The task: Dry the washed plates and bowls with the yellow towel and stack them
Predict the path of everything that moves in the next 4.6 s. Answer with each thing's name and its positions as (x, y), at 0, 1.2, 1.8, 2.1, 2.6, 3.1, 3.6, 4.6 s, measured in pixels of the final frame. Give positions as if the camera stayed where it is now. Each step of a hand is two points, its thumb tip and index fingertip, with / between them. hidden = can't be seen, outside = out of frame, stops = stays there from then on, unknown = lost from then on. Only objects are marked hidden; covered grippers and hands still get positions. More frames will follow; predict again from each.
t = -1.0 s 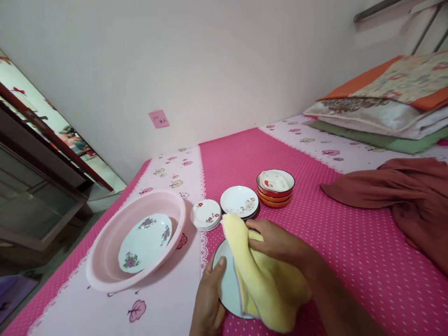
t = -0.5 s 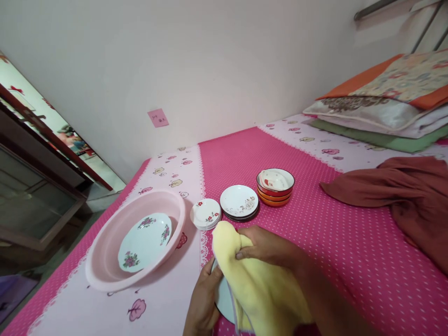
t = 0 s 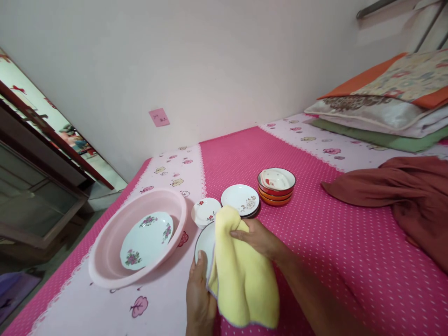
yellow towel: (243, 273) (243, 269) (232, 268) (250, 270) (235, 270) (233, 272) (266, 271) (231, 278)
black-rimmed white plate: (210, 254) (211, 261) (206, 251) (224, 273) (207, 256) (206, 251) (238, 275) (209, 232)
left hand: (207, 251)/(207, 242) (198, 250)/(200, 246) (189, 249)/(191, 246) (214, 248)/(219, 245) (191, 252)/(196, 248) (191, 249)/(196, 245) (224, 252)/(226, 264) (204, 249)/(205, 251)
right hand: (229, 233)/(224, 221) (226, 236)/(223, 228) (223, 233)/(221, 231) (231, 242)/(228, 237) (223, 234)/(221, 233) (224, 231)/(223, 234) (239, 238)/(239, 237) (224, 261)/(221, 259)

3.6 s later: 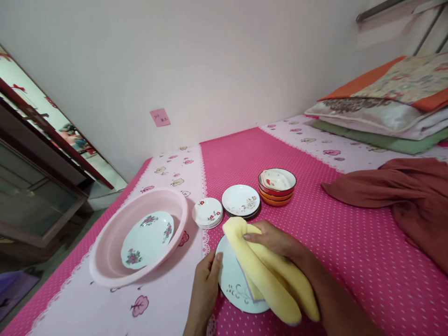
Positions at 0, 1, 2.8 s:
yellow towel: (267, 271) (232, 278) (233, 259)
black-rimmed white plate: (239, 274) (210, 232) (238, 194)
left hand: (225, 252)/(227, 264) (205, 249)/(206, 251) (224, 184)/(222, 185)
right hand: (240, 238)/(240, 237) (225, 260)/(222, 259) (250, 271)/(239, 263)

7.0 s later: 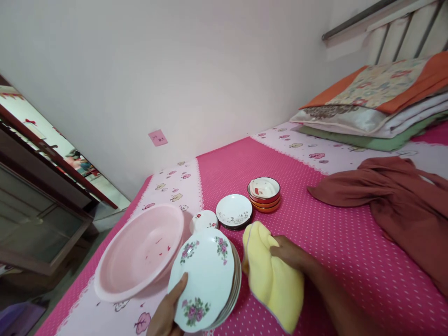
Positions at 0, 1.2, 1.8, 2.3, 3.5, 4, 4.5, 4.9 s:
yellow towel: (272, 275) (266, 263) (287, 255) (285, 258) (288, 261) (287, 261) (292, 256) (291, 256)
white plate with purple flowers: (202, 278) (212, 271) stops
stack of large plates: (216, 289) (215, 301) stops
left hand: (189, 275)/(188, 268) (172, 294)/(175, 303) (177, 290)/(174, 294) (178, 289)/(173, 292) (170, 298)/(174, 308) (163, 274)/(165, 273) (166, 274)/(172, 271) (179, 262)/(183, 262)
right hand: (271, 252)/(264, 252) (269, 247)/(265, 243) (316, 258)/(304, 243) (307, 255)/(304, 241) (304, 259)/(304, 246) (300, 237)/(304, 230) (266, 268)/(265, 256) (273, 248)/(271, 244)

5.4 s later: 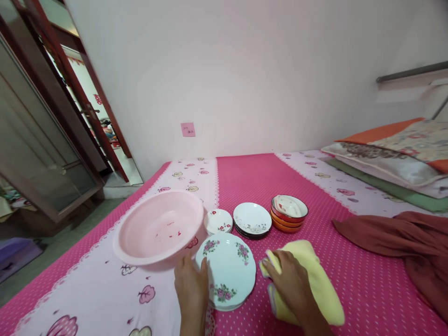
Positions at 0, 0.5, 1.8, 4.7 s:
yellow towel: (306, 280) (306, 280) (313, 279) (264, 268)
white plate with purple flowers: (225, 269) (225, 267) (237, 263) (282, 297)
left hand: (201, 257)/(192, 251) (199, 263)/(196, 259) (218, 256)/(216, 250) (240, 263)/(245, 254)
right hand: (267, 256)/(270, 252) (258, 257)/(258, 256) (273, 244)/(266, 245) (254, 252)/(249, 243)

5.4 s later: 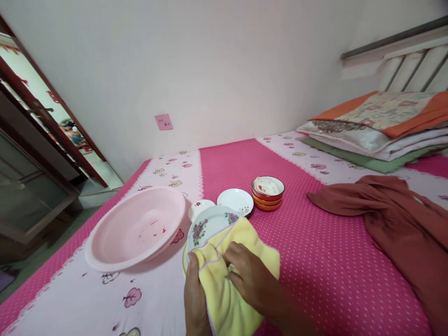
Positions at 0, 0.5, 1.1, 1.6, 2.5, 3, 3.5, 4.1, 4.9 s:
yellow towel: (234, 275) (241, 254) (244, 266) (234, 262) (240, 235) (252, 228) (266, 233) (250, 237) (250, 244)
white plate with purple flowers: (214, 233) (212, 239) (211, 246) (217, 248) (232, 254) (222, 209) (240, 240) (223, 243) (223, 251)
right hand: (235, 271)/(227, 272) (233, 240)/(225, 237) (244, 247)/(235, 245) (218, 261)/(204, 254) (244, 213)/(244, 206) (259, 204)/(248, 202) (265, 211)/(256, 210) (251, 216)/(245, 213) (249, 224)/(242, 222)

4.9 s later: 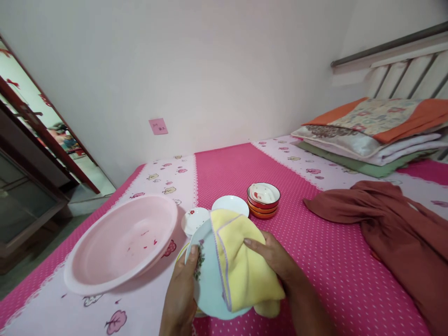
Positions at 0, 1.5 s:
white plate with purple flowers: (216, 269) (203, 244)
left hand: (201, 242)/(205, 236) (183, 242)/(185, 234)

